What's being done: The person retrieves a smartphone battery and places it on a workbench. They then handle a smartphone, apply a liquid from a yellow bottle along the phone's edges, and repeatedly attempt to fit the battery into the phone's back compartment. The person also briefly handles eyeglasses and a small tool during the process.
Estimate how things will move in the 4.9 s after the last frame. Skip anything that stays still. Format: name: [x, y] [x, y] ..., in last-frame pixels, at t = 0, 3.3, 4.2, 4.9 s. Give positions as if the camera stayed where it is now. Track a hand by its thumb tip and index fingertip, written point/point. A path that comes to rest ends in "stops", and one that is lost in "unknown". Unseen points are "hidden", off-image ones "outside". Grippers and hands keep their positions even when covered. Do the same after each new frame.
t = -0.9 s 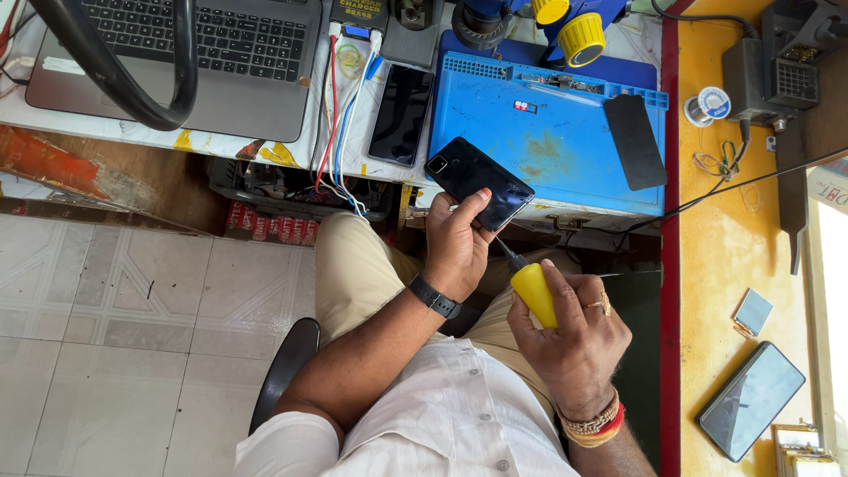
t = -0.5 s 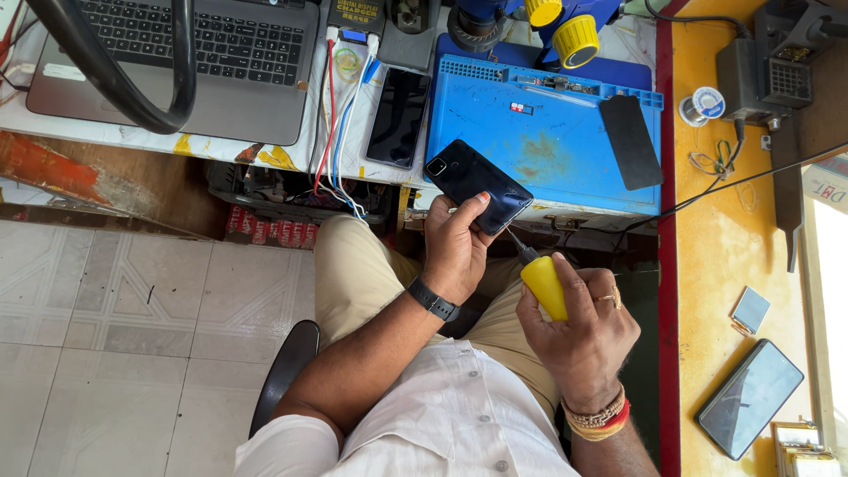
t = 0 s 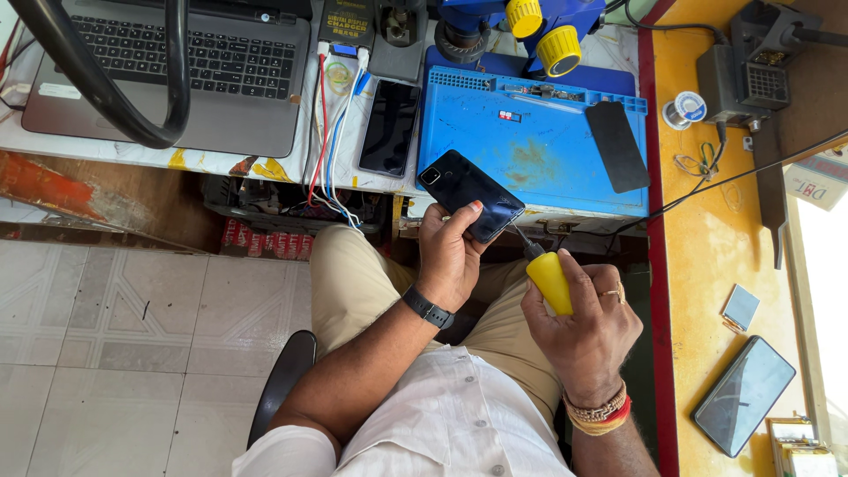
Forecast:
dark blue smartphone: [470, 196] [467, 196] [483, 169] [497, 179]
yellow squeeze bottle with black nozzle: [551, 282] hidden [739, 247] [739, 247]
left hand: [472, 203]/[464, 200] [466, 209]/[456, 192] [457, 163]/[474, 156] [488, 185]/[487, 149]
right hand: [536, 281]/[562, 251] [590, 182]/[629, 178] [536, 222]/[549, 209] [519, 200]/[534, 185]

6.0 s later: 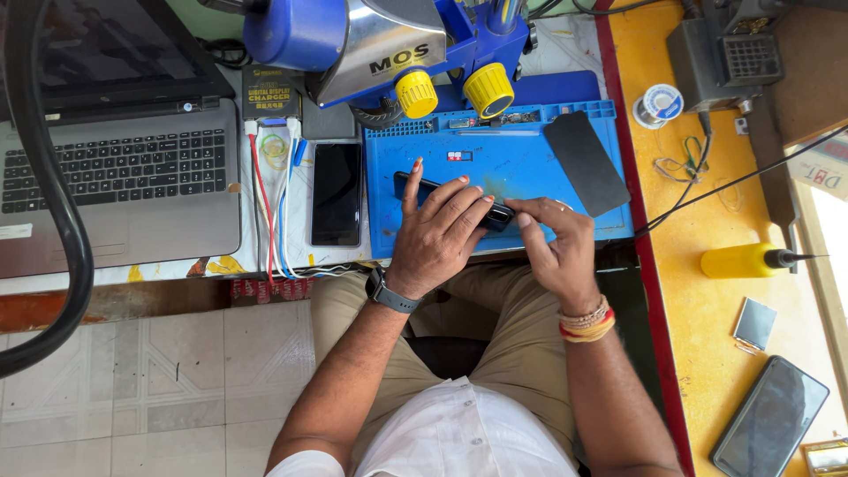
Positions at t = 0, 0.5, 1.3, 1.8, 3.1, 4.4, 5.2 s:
dark blue smartphone: [454, 201] [461, 198] [469, 202] [471, 197] [474, 194] [470, 199] [406, 195]
thin black plastic card with gold print: [586, 164] [586, 164] [589, 155] [595, 152] [521, 200] [481, 267] [454, 193]
left hand: [485, 230]/[492, 203] [489, 232]/[493, 195] [483, 215]/[467, 183] [478, 205]/[414, 132] [488, 198]/[459, 168] [486, 208]/[455, 178] [419, 203]/[387, 182]
right hand: [520, 217]/[510, 202] [527, 212]/[521, 202] [586, 193]/[628, 167] [600, 189]/[629, 178] [533, 202]/[543, 192] [528, 233]/[518, 214] [454, 210]/[464, 204]

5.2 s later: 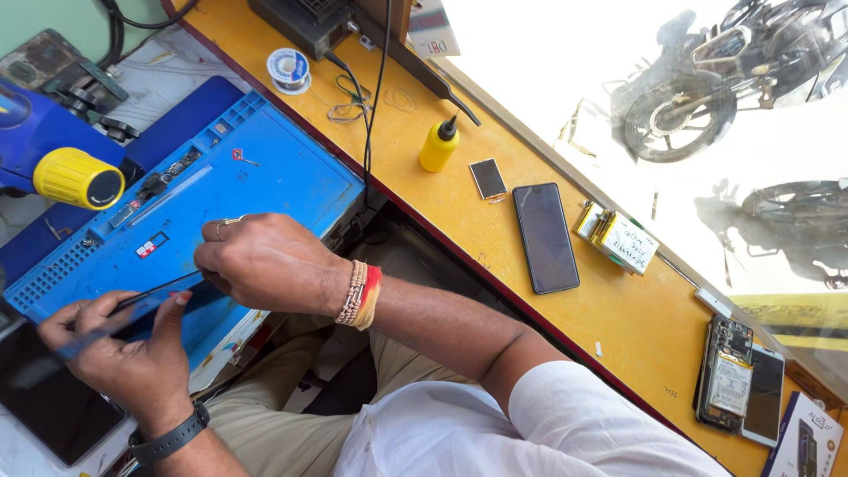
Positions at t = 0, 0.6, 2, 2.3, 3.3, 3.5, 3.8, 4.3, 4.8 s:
dark blue smartphone: [172, 302] [188, 292] [221, 248] [224, 248] [233, 250] [232, 250] [235, 251] stops
thin black plastic card with gold print: [166, 288] [209, 270] [224, 237] [235, 232] [252, 211] [245, 230] [258, 223] [263, 171] [256, 189]
left hand: [191, 298]/[139, 307] [208, 278]/[156, 287] [247, 242]/[201, 242] stops
right hand: [218, 282]/[222, 269] [237, 262]/[234, 257] [230, 241]/[222, 242] [244, 237]/[236, 235] [282, 221]/[283, 207] [269, 228]/[266, 220] [280, 220]/[279, 209] [283, 215]/[278, 196] [285, 212]/[275, 191]

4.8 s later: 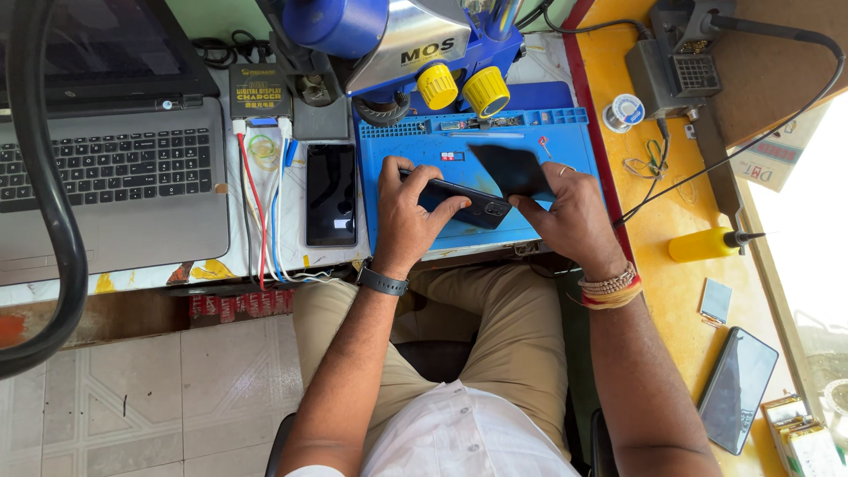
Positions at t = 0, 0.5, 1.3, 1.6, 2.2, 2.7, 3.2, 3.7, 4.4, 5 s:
dark blue smartphone: [457, 200] [456, 200] [417, 196] [390, 193] [379, 188] [378, 189] [387, 192] [438, 202] [427, 210] [425, 213]
thin black plastic card with gold print: [511, 171] [522, 178] [473, 131] [440, 117] [424, 116] [426, 116] [432, 118] [497, 140] [497, 204] [481, 212]
left hand: [469, 204]/[440, 178] [470, 207]/[440, 181] [431, 200]/[403, 181] [397, 206]/[371, 186] [379, 207]/[354, 180] [379, 205]/[355, 180] [395, 202]/[370, 183] [451, 205]/[421, 181] [440, 218]/[408, 193] [439, 219]/[409, 193]
right hand: [514, 201]/[523, 182] [513, 206]/[517, 189] [493, 232]/[526, 192] [584, 333]/[615, 323] [723, 437]/[724, 439] [729, 444]/[725, 443] [737, 437]/[732, 438] [514, 244]/[558, 198] [486, 222]/[493, 207] [474, 219]/[479, 212]

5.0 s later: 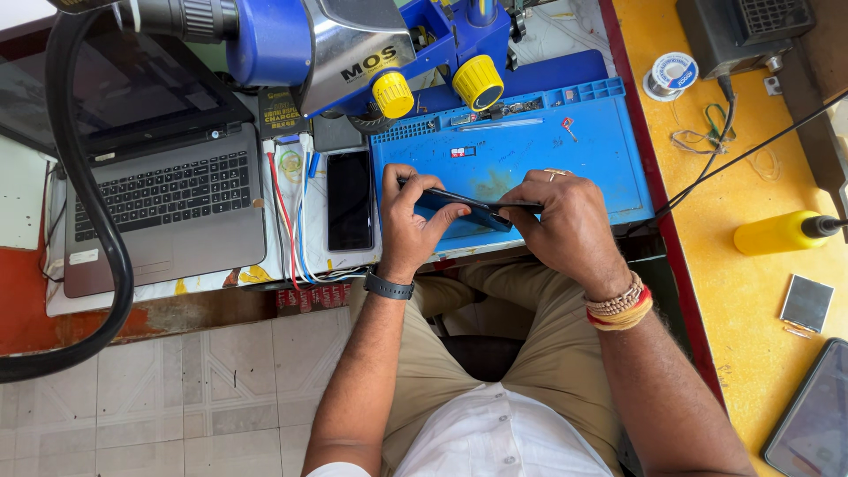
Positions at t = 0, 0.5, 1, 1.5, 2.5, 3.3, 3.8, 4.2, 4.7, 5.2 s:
dark blue smartphone: [457, 208] [455, 199] [463, 205] [483, 212] [505, 206] [490, 208] [494, 203] [498, 204] [481, 206] [458, 194]
thin black plastic card with gold print: [510, 205] [468, 197] [496, 199] [552, 252] [562, 240] [561, 266] [543, 256] [531, 250] [566, 233] [642, 229]
left hand: [472, 214]/[440, 190] [471, 208]/[442, 188] [459, 202]/[432, 166] [462, 196]/[452, 179] [497, 203]/[515, 177] [532, 216]/[474, 157] [521, 205]/[482, 163] [534, 215]/[491, 167] [519, 216]/[460, 149] [472, 199]/[400, 141]
right hand: [503, 213]/[507, 205] [472, 205]/[473, 201] [488, 210]/[489, 200] [509, 228]/[514, 209] [503, 208]/[524, 198] [520, 257]/[530, 211] [530, 242]/[531, 200] [533, 232]/[527, 199] [536, 219]/[537, 203] [601, 238]/[608, 230]

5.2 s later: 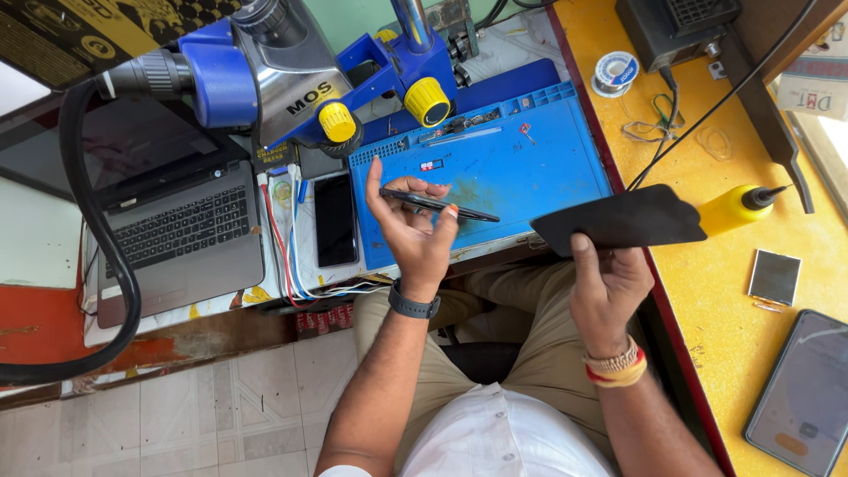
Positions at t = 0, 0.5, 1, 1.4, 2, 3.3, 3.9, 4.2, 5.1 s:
dark blue smartphone: [439, 205] [442, 203] [433, 194] [430, 190] [431, 194] [431, 199] [424, 267] [387, 238] [385, 239]
thin black plastic card with gold print: [617, 221] [496, 299] [490, 303] [474, 308] [477, 320] [487, 338] [489, 329] [487, 362] [495, 335]
left hand: [453, 208]/[379, 162] [426, 202]/[387, 172] [416, 193]/[381, 167] [411, 188]/[377, 167] [415, 193]/[379, 169] [397, 200]/[374, 177] [389, 264]/[370, 219] [364, 241]/[329, 212] [370, 239]/[299, 209]
right hand: [579, 234]/[585, 226] [504, 315]/[515, 318] [504, 319]/[515, 310] [498, 327]/[506, 317] [505, 345]/[509, 326] [504, 356]/[507, 339] [522, 350]/[504, 343] [513, 356]/[509, 345] [517, 352]/[498, 307]

